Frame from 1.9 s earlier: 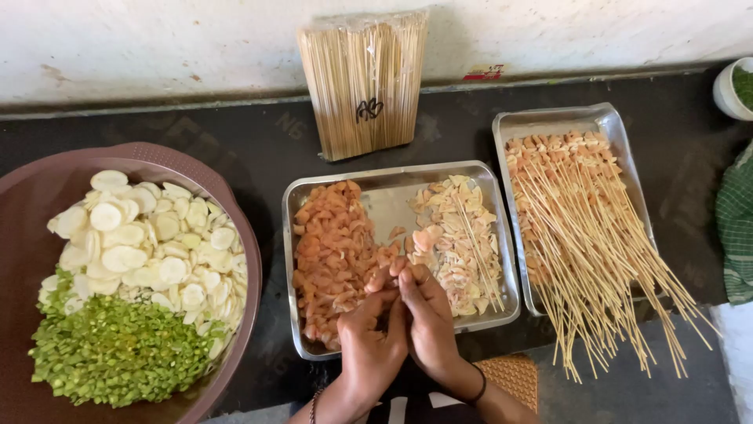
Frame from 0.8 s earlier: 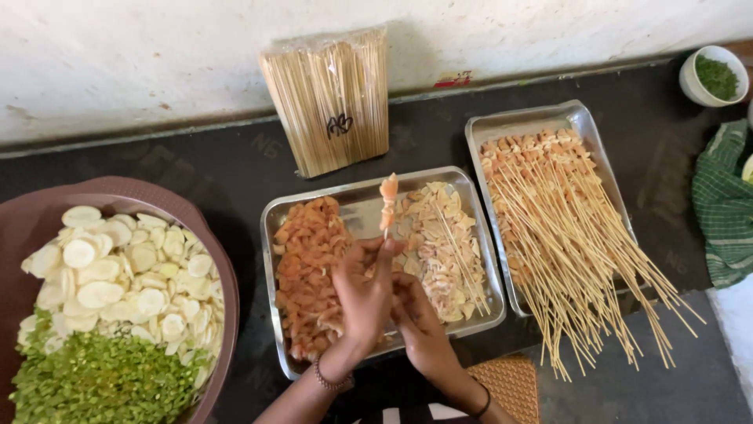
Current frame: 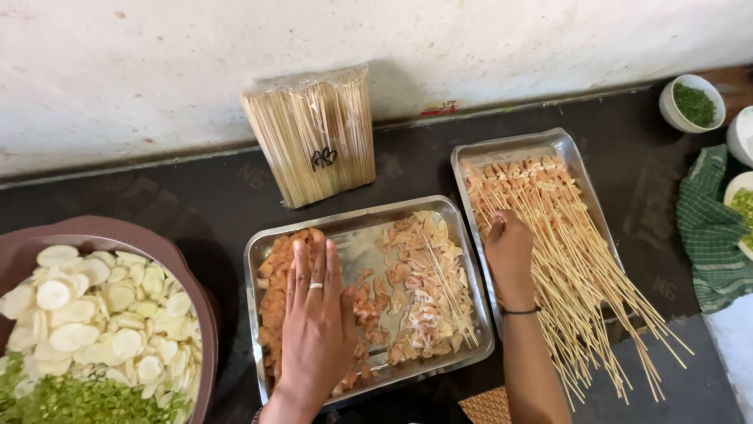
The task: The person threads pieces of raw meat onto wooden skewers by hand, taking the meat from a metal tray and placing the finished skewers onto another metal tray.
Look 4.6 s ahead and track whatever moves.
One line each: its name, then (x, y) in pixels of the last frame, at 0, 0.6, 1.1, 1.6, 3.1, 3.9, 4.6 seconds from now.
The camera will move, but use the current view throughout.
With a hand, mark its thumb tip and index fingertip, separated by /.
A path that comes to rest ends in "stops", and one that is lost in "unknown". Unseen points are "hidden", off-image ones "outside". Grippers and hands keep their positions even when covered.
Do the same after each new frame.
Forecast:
wooden skewer: hidden (431, 267) (433, 285) (285, 309) (279, 322) (329, 349) (330, 345)
left hand: (345, 288)/(326, 245) (346, 304)/(327, 259) (334, 309)/(311, 263) (306, 309)/(326, 308) (267, 352)/(283, 356) (311, 376)/(319, 384) (318, 376)/(327, 384)
right hand: (497, 220)/(496, 213) (436, 286)/(440, 279) (445, 297)/(451, 296) (337, 326)/(335, 318) (329, 324)/(323, 316) (355, 316)/(340, 302) (348, 316)/(337, 298)

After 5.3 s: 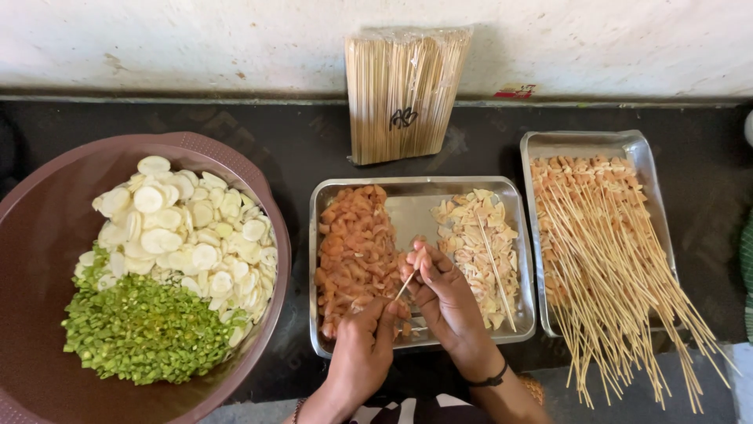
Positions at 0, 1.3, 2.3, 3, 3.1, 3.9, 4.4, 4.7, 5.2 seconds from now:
wooden skewer: (405, 285) (408, 290) (408, 282) (416, 287) (416, 287) (418, 290) (420, 291) stops
pink raw meat piece: (419, 258) (414, 270) (417, 259) (429, 262) (429, 262) (428, 270) (423, 268) (424, 271) (426, 276)
left hand: (394, 306)/(401, 316) (402, 306)/(409, 317) (401, 304)/(410, 321) (408, 308)/(414, 325) (408, 309)/(416, 326) (411, 309)/(420, 321) (414, 308)/(413, 325) (416, 307)/(415, 325) (422, 307)/(429, 318)
right hand: (425, 263)/(416, 249) (428, 267)/(416, 263) (442, 263)/(416, 270) (436, 263)/(420, 258) (438, 265)/(422, 261) (454, 262)/(412, 248) (440, 268)/(421, 281) (437, 271)/(421, 286) (454, 257)/(428, 242)

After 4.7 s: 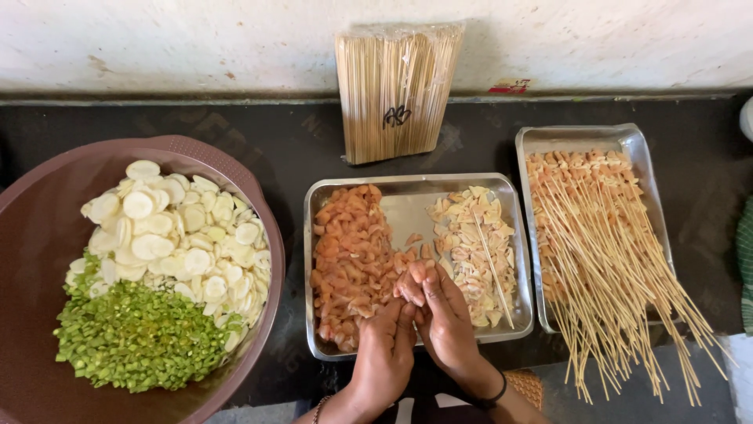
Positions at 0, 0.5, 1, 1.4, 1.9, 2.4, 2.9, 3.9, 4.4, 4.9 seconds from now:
wooden skewer: (416, 293) (418, 295) (418, 268) (410, 263) (359, 245) (369, 251) (381, 257) (419, 299) (421, 305) (417, 299)
pink raw meat piece: (418, 272) (420, 277) (418, 269) (412, 265) (357, 252) (368, 255) (379, 263) (415, 302) stops
pale chicken skin piece: hidden hidden hidden hidden hidden hidden (442, 257) (441, 279) stops
left hand: (411, 309)/(410, 326) (416, 308)/(425, 319) (409, 297)/(419, 308) (401, 294)/(413, 303) (351, 280)/(357, 297) (362, 285)/(374, 286) (370, 291)/(382, 296) (395, 322)/(403, 341) (395, 325)/(404, 349) (392, 326)/(402, 348)
right hand: (431, 272)/(415, 287) (448, 257)/(421, 242) (440, 259)/(401, 253) (436, 257)/(406, 235) (438, 263)/(438, 252) (443, 269)/(442, 258) (441, 264)/(443, 256) (450, 275)/(440, 276) (446, 277)/(447, 287) (447, 275)/(431, 269)

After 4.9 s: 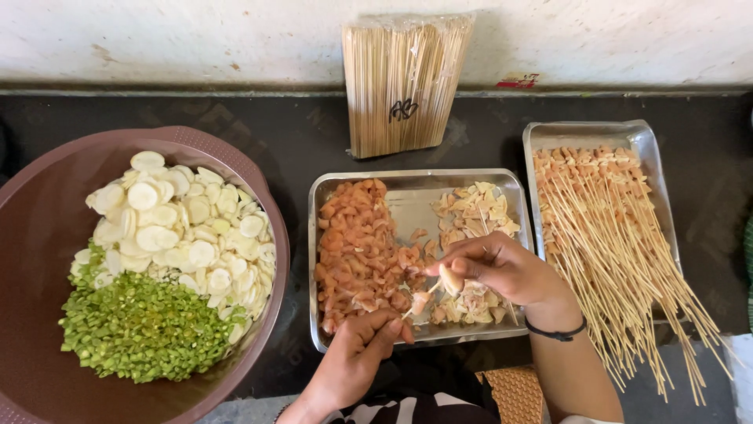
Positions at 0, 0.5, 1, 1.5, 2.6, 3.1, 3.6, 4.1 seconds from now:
wooden skewer: (424, 297) (425, 304) (422, 314) (422, 311) (416, 298) (409, 294) (416, 304) (427, 326)
pink raw meat piece: (419, 303) (421, 307) (423, 313) (422, 312) (415, 301) (409, 293) (416, 303) (429, 324)
pale chicken skin piece: (449, 279) (447, 286) (444, 294) (443, 291) (431, 276) (421, 266) (429, 282) (454, 305)
left hand: (398, 323)/(408, 345) (400, 325)/(408, 349) (399, 329)/(406, 357) (399, 329)/(404, 357) (396, 324)/(405, 348) (392, 320)/(404, 341) (397, 324)/(406, 352) (405, 344)/(408, 374)
right hand: (455, 273)/(438, 267) (453, 284)/(435, 280) (455, 300)/(430, 289) (451, 290)/(439, 285) (439, 277)/(434, 266) (427, 278)/(426, 263) (442, 279)/(439, 270) (456, 290)/(446, 291)

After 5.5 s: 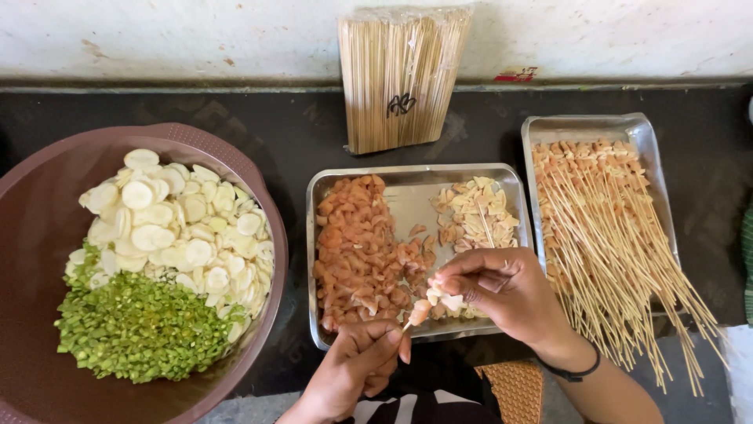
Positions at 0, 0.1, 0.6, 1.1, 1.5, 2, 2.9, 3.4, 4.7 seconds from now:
wooden skewer: (420, 311) (420, 310) (411, 299) (422, 305) (428, 320) (423, 318) (429, 325) (434, 326) (415, 276)
pink raw meat piece: (419, 312) (419, 311) (409, 302) (419, 310) (427, 321) (422, 320) (428, 327) (433, 328) (405, 281)
pale chicken skin piece: (441, 294) (441, 294) (424, 272) (436, 281) (442, 294) (439, 295) (449, 304) (451, 306) (419, 264)
left hand: (394, 330)/(400, 358) (395, 331)/(400, 359) (387, 326)/(396, 352) (394, 330)/(401, 358) (403, 340)/(406, 370) (396, 338)/(402, 367) (403, 347)/(402, 375) (406, 348)/(405, 374) (397, 308)/(408, 313)
right hand: (451, 287)/(445, 277) (448, 287)/(445, 276) (471, 287)/(455, 251) (451, 282)/(445, 274) (463, 282)/(444, 278) (459, 301)/(444, 295) (467, 295)/(460, 288) (469, 301)/(462, 299) (418, 283)/(398, 280)

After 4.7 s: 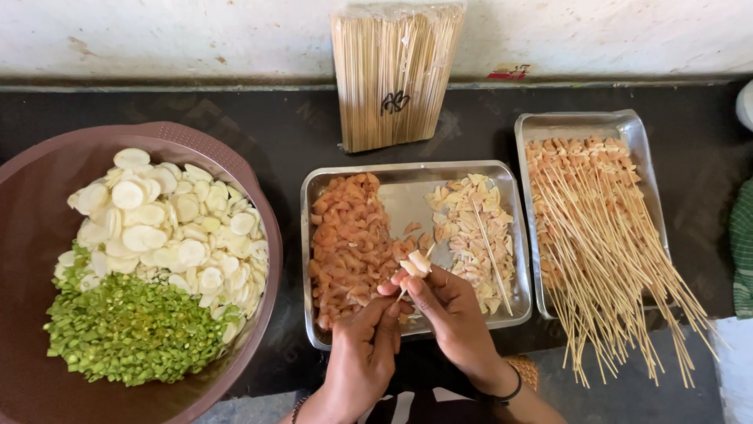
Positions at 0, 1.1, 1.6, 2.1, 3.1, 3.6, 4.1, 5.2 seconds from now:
wooden skewer: (412, 276) (416, 283) (413, 280) (399, 263) (350, 253) (348, 254) (342, 255) (350, 263)
pink raw meat piece: (402, 280) (417, 280) (411, 276) (399, 262) (348, 255) (345, 256) (339, 257) (349, 264)
pale chicken skin piece: (416, 264) (429, 262) (423, 259) (408, 246) (355, 237) (352, 238) (346, 239) (357, 246)
left hand: (395, 308)/(406, 312) (404, 304)/(413, 313) (401, 301)/(404, 313) (390, 289)/(398, 293) (341, 282)/(350, 282) (340, 283)/(349, 291) (335, 284)/(344, 282) (341, 291)/(351, 289)
right hand: (416, 282)/(395, 279) (429, 271)/(410, 258) (414, 278)/(394, 266) (427, 250)/(409, 226) (382, 259)/(379, 260) (369, 259)/(369, 260) (390, 254)/(384, 254) (389, 252)/(379, 252)

